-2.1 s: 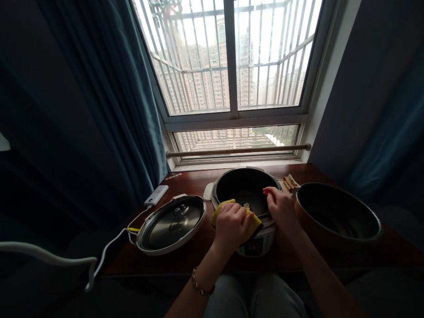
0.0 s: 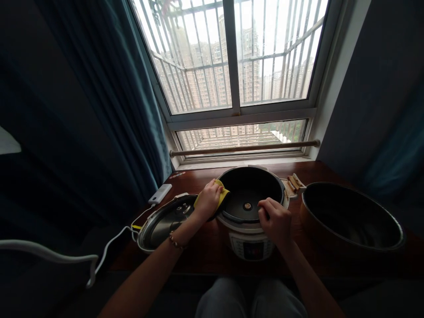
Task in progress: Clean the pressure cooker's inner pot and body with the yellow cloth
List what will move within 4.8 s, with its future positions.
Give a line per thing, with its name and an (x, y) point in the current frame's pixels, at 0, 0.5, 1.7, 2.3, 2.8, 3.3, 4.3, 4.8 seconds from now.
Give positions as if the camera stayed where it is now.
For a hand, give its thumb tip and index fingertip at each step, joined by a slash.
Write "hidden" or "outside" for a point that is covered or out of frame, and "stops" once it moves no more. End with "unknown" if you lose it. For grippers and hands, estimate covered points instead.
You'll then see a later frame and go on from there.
yellow cleaning cloth: (216, 194) (223, 215) (220, 207) (239, 219) (256, 217) (267, 173) hidden hidden
left hand: (221, 186)/(223, 190) (234, 210)/(235, 212) (242, 199)/(236, 206) (222, 186)/(226, 180) (220, 179)/(219, 181) stops
right hand: (263, 207)/(257, 208) (263, 207)/(258, 209) (269, 199)/(263, 198) (228, 200)/(236, 200) (238, 212)/(251, 212) (261, 183)/(264, 185) (262, 208)/(261, 205) (230, 213)/(231, 217)

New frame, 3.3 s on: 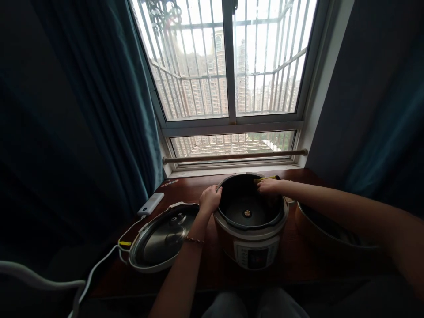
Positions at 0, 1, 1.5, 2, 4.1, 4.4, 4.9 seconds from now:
yellow cleaning cloth: (266, 180) hidden hidden (254, 221) hidden hidden (259, 224)
left hand: (221, 187)/(219, 189) (220, 187)/(220, 189) (219, 187)/(219, 188) (260, 193)/(262, 217) (255, 223)/(255, 225) (260, 219)/(256, 229) (251, 231)/(249, 210)
right hand: (260, 190)/(264, 191) (263, 214)/(263, 211) (235, 220)/(236, 225) (258, 210)/(256, 216) (275, 214)/(272, 217) (258, 202)/(255, 208) (262, 230)/(263, 231)

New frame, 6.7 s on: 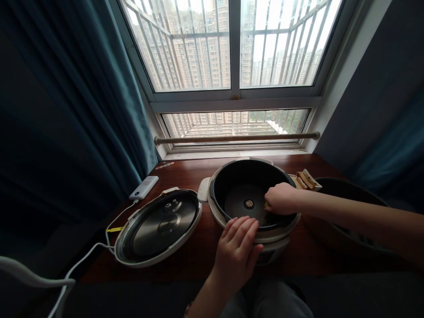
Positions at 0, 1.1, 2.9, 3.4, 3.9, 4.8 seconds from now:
yellow cleaning cloth: (268, 208) (251, 214) (252, 196) hidden hidden (265, 209)
left hand: (259, 245)/(261, 225) (258, 246)/(262, 225) (254, 196)/(260, 189) unknown
right hand: (265, 207)/(270, 203) (253, 207)/(250, 210) (275, 219)/(279, 232) (275, 219)/(280, 233) (276, 219)/(281, 234) (281, 210)/(280, 220)

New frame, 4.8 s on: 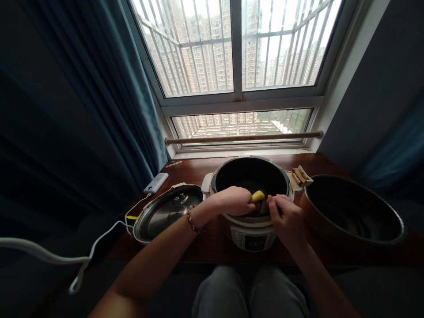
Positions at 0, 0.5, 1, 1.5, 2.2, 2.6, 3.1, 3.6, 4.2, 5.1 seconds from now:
yellow cleaning cloth: (257, 199) (232, 205) (268, 204) (261, 162) (245, 203) (238, 198) (221, 179) (254, 163) (229, 166) (266, 218)
left hand: (255, 207)/(245, 210) (230, 211)/(234, 203) (235, 219)/(239, 210) (234, 218)/(238, 210) (231, 217)/(238, 208) (254, 217)/(248, 194) (219, 191)/(222, 180) (249, 168)/(254, 164) (228, 166)/(229, 162) (262, 230)/(269, 217)
right hand: (270, 198)/(269, 207) (229, 200)/(241, 215) (270, 206)/(274, 205) (266, 168)/(265, 163) (245, 202)/(249, 205) (252, 194)/(245, 191) (276, 206)/(269, 205) (273, 208)/(268, 207) (274, 209)/(268, 209) (281, 214)/(273, 204)

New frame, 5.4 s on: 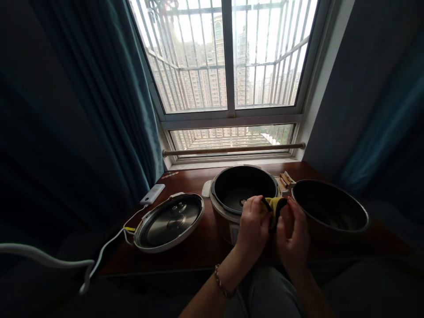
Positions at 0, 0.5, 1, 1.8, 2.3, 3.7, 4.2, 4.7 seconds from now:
yellow cleaning cloth: (272, 209) (277, 214) (284, 232) (281, 225) (280, 226) (290, 236) stops
dark inner pot: (329, 210) (329, 210) (329, 210) (329, 210) (329, 210) (326, 211) (376, 197) (308, 141)
pressure cooker body: (244, 208) (244, 208) (246, 208) (247, 200) (247, 199) (247, 203) stops
left hand: (266, 212)/(264, 197) (248, 207)/(267, 195) (250, 229)/(240, 206) (246, 216)/(239, 196) (246, 216)/(240, 195) unknown
right hand: (282, 219)/(286, 202) (282, 222)/(289, 204) (290, 236)/(287, 223) (283, 229)/(284, 220) (286, 234)/(285, 220) (359, 206)/(360, 205) unknown

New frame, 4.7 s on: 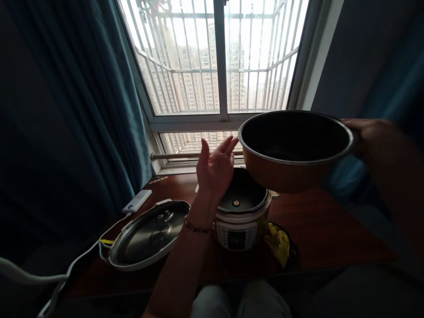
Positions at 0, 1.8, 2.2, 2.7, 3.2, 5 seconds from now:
dark inner pot: (296, 150) (236, 187) (236, 188) stops
left hand: (202, 138)/(235, 136) (178, 182)/(199, 179) (180, 184)/(201, 182) (181, 187)/(201, 186) (182, 188)/(201, 187) (197, 193)/(200, 191)
right hand: (331, 124)/(328, 122) (261, 175)/(261, 173) (260, 178)/(262, 176) (259, 179)/(261, 178) (260, 180)/(260, 180) (274, 179)/(275, 185)

